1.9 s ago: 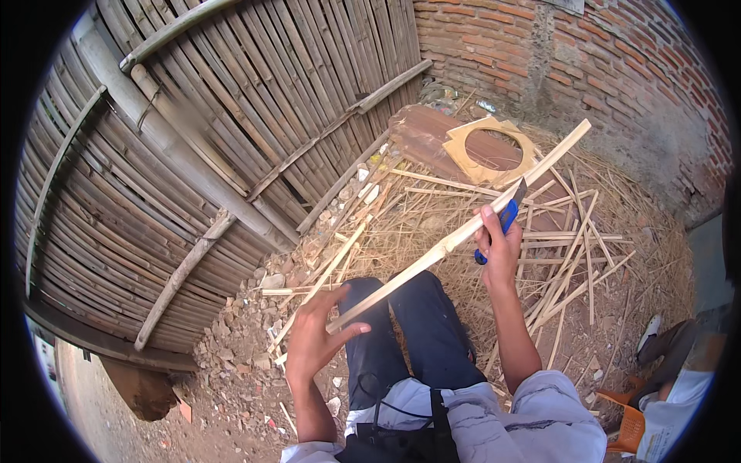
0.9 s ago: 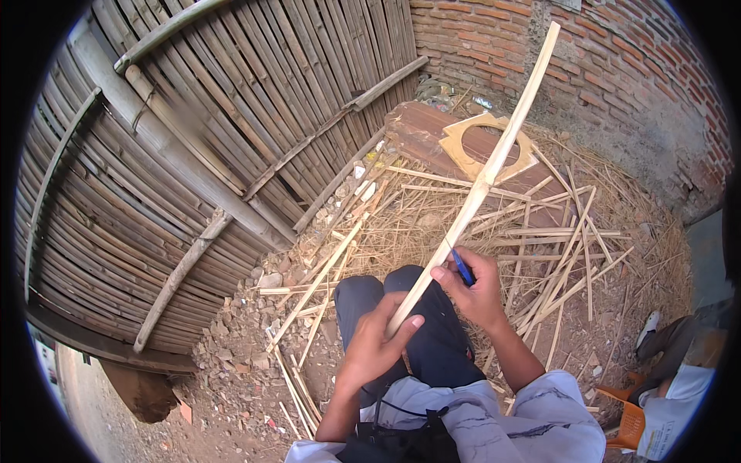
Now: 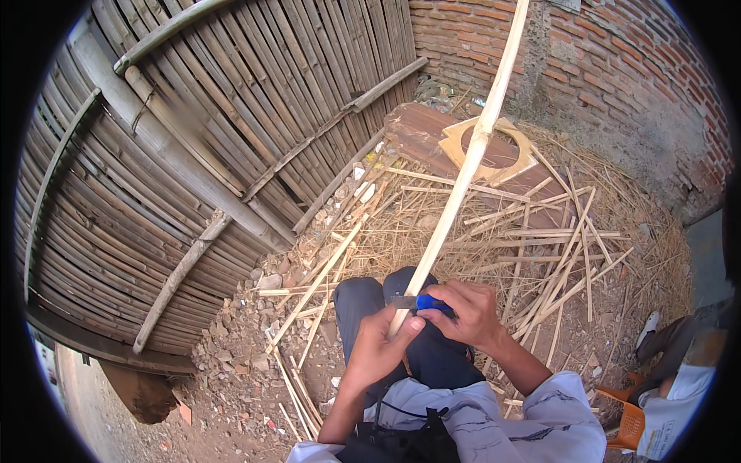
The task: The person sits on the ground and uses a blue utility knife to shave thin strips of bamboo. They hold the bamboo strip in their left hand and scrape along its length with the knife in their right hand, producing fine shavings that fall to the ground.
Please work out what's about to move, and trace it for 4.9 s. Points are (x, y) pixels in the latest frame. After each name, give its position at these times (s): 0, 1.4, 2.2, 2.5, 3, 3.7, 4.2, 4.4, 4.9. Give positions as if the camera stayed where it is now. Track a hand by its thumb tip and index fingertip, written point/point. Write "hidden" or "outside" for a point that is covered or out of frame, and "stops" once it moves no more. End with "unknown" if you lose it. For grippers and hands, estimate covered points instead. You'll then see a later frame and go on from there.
long pale bamboo strip: (484, 130) (475, 163) (463, 174) (458, 183) (452, 190) (448, 201) (448, 212) (444, 216) (455, 209)
blue utility knife: (428, 303) (444, 282) (471, 219) (468, 224) (498, 218) (453, 224) (449, 236) (445, 237) (465, 234)
left hand: (420, 319)/(417, 318) (409, 317)/(408, 333) (388, 320)/(384, 345) (384, 328)/(383, 353) (355, 313)/(346, 326) (367, 324)/(374, 332) (365, 327)/(369, 340) (363, 329)/(365, 344) (362, 334)/(376, 351)
right hand: (418, 314)/(429, 294) (430, 291)/(442, 276) (462, 221)/(469, 212) (459, 225)/(468, 216) (487, 217)/(496, 211) (433, 227)/(429, 227) (439, 242)/(444, 244) (438, 242)/(443, 242) (448, 238)/(449, 249)

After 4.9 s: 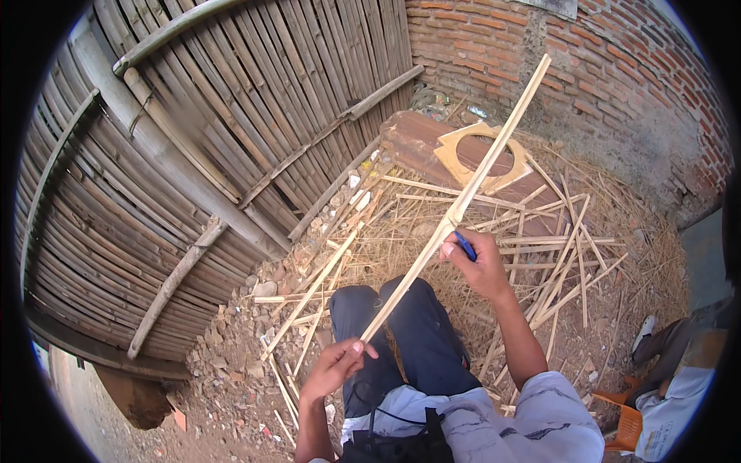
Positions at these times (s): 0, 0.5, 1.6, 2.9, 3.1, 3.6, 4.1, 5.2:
long pale bamboo strip: (453, 218) (474, 159) (479, 125) (485, 144) (482, 146) (475, 195) (486, 188) (464, 191)
blue utility knife: (463, 243) (451, 255) (424, 300) (453, 260) (451, 258) (487, 223) (496, 215) (472, 225)
left hand: (360, 342)/(373, 358) (378, 331)/(398, 334) (402, 327)/(397, 308) (381, 331)/(388, 321) (381, 340)/(403, 341) (377, 350)/(390, 350) (369, 342)/(376, 340) (332, 327)/(333, 321)
right hand: (446, 247)/(446, 258) (451, 262)/(450, 252) (416, 311)/(427, 290) (442, 264)/(454, 250) (442, 263)/(455, 247) (478, 221)/(487, 213) (486, 217)/(497, 208) (464, 226)/(475, 216)

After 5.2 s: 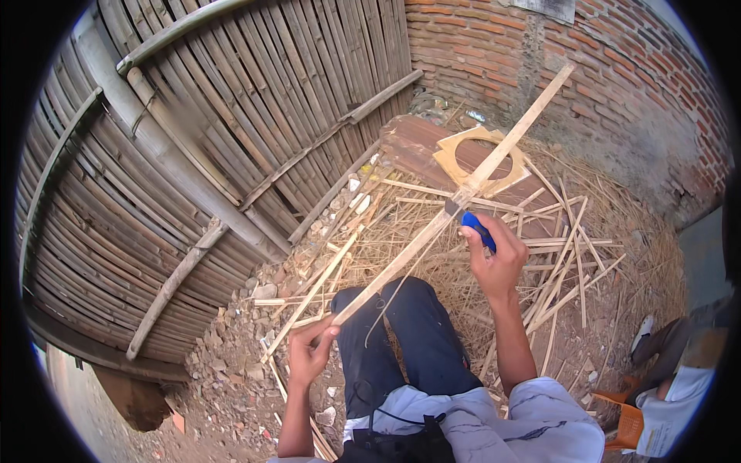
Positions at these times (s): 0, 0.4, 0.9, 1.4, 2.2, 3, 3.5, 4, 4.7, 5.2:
long pale bamboo strip: (465, 193) (474, 194) (436, 216) (425, 203) (320, 261) (373, 243) (400, 212) (398, 173) (431, 163) (431, 180)
blue utility knife: (474, 226) (475, 234) (446, 240) (449, 263) (451, 215) (504, 171) (480, 184) (431, 258) (480, 143) (482, 155)
left hand: (334, 327)/(335, 321) (359, 353)/(374, 367) (321, 329)/(324, 336) (326, 345)/(333, 357) (281, 395)/(297, 415) (215, 340)/(205, 336) (384, 215)/(418, 225) (397, 206)/(393, 190) (395, 245)/(404, 222) (408, 248)/(416, 243)
right hand: (466, 226)/(476, 217) (463, 232)/(475, 222) (444, 247)/(453, 232) (445, 271)/(450, 255) (439, 216)/(421, 194) (481, 166)/(466, 167) (454, 182)/(450, 176) (436, 263)/(411, 236) (452, 145)/(439, 139) (444, 154)/(446, 153)

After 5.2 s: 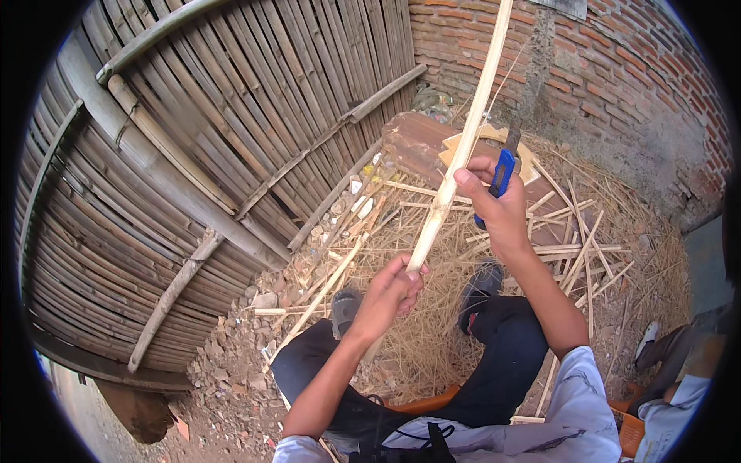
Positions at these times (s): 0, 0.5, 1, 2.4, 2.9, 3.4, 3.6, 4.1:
long pale bamboo strip: (442, 201) (441, 204) (498, 163) (424, 70) (455, 91) (471, 135) (468, 143) (471, 143)
blue utility knife: (502, 174) (507, 169) (561, 156) (418, 258) (419, 258) (478, 192) (481, 188) (488, 174)
left hand: (416, 277)/(425, 270) (420, 264)/(423, 271) (424, 279)/(410, 274) (400, 271)/(403, 278) (398, 268)/(398, 281) (401, 277)/(397, 296) stops
right hand: (459, 173)/(460, 169) (467, 170)/(468, 169) (533, 134)/(529, 134) (413, 274)/(418, 249) (415, 272)/(420, 249) (468, 196)/(476, 183) (470, 193)/(477, 179) (479, 176)/(487, 167)

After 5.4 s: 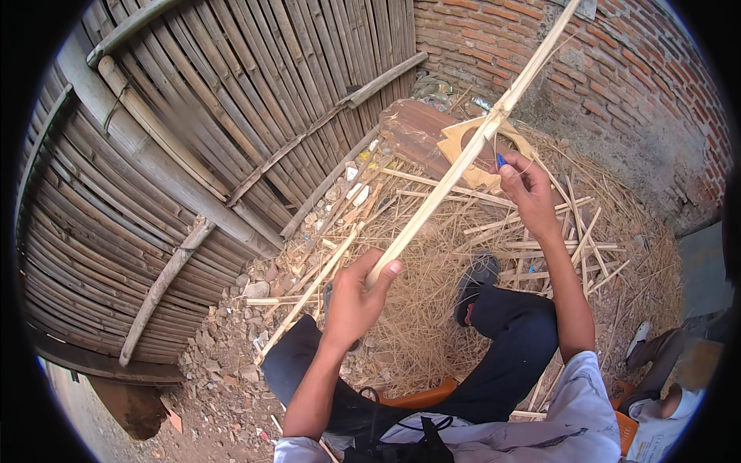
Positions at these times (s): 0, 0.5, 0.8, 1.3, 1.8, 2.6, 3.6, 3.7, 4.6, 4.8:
long pale bamboo strip: (496, 118) (430, 65) (477, 90) (479, 96) (501, 117) (521, 112) (507, 115) stops
blue utility knife: (501, 162) (445, 223) (438, 221) (451, 205) (509, 155) (521, 159) (522, 153) stops
left hand: (393, 261)/(389, 270) (382, 253)/(382, 236) (402, 264)/(396, 244) (401, 259)/(397, 246) (423, 265)/(423, 253) (419, 270)/(420, 287) (409, 270)/(406, 285) (399, 258)/(391, 266) (414, 278)/(412, 297) (416, 273)/(414, 281)
right hand: (499, 169)/(491, 172) (435, 237)/(443, 218) (428, 235)/(437, 215) (442, 212)/(451, 195) (498, 155)/(503, 147) (509, 157)/(513, 148) (511, 153)/(520, 143) stops

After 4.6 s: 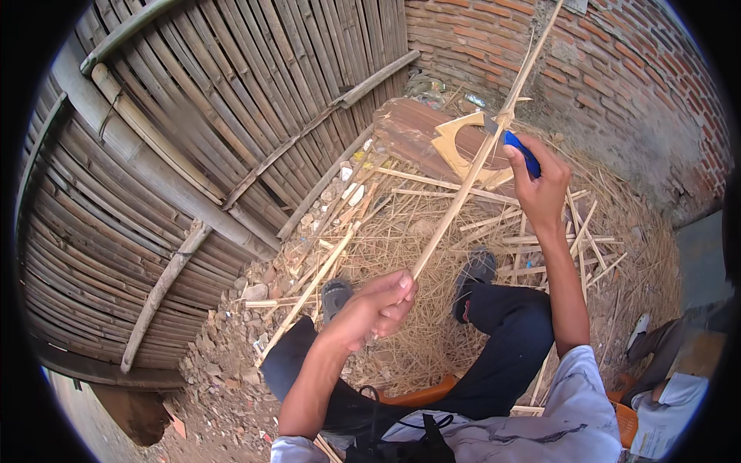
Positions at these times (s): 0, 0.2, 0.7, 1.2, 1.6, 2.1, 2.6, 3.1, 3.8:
long pale bamboo strip: (505, 117) (502, 113) (493, 107) (257, 91) (306, 122) (392, 93) (334, 220) (352, 264) (348, 242)
blue utility knife: (519, 149) (520, 148) (509, 154) (474, 175) (423, 224) (432, 215) (462, 205) (476, 198) (469, 222)
left hand: (410, 276)/(408, 295) (412, 271)/(409, 279) (418, 269)/(414, 290) (337, 231)/(361, 252) (389, 248)/(424, 256) (424, 266)/(426, 254) (334, 245)/(302, 204) (372, 279)/(352, 260) (358, 258)/(333, 257)
right hand: (507, 148)/(515, 136) (507, 147)/(515, 136) (494, 154)/(501, 144) (461, 181)/(453, 175) (402, 238)/(393, 220) (412, 233)/(409, 221) (470, 208)/(458, 197) (472, 202)/(463, 192) (451, 231)/(452, 203)

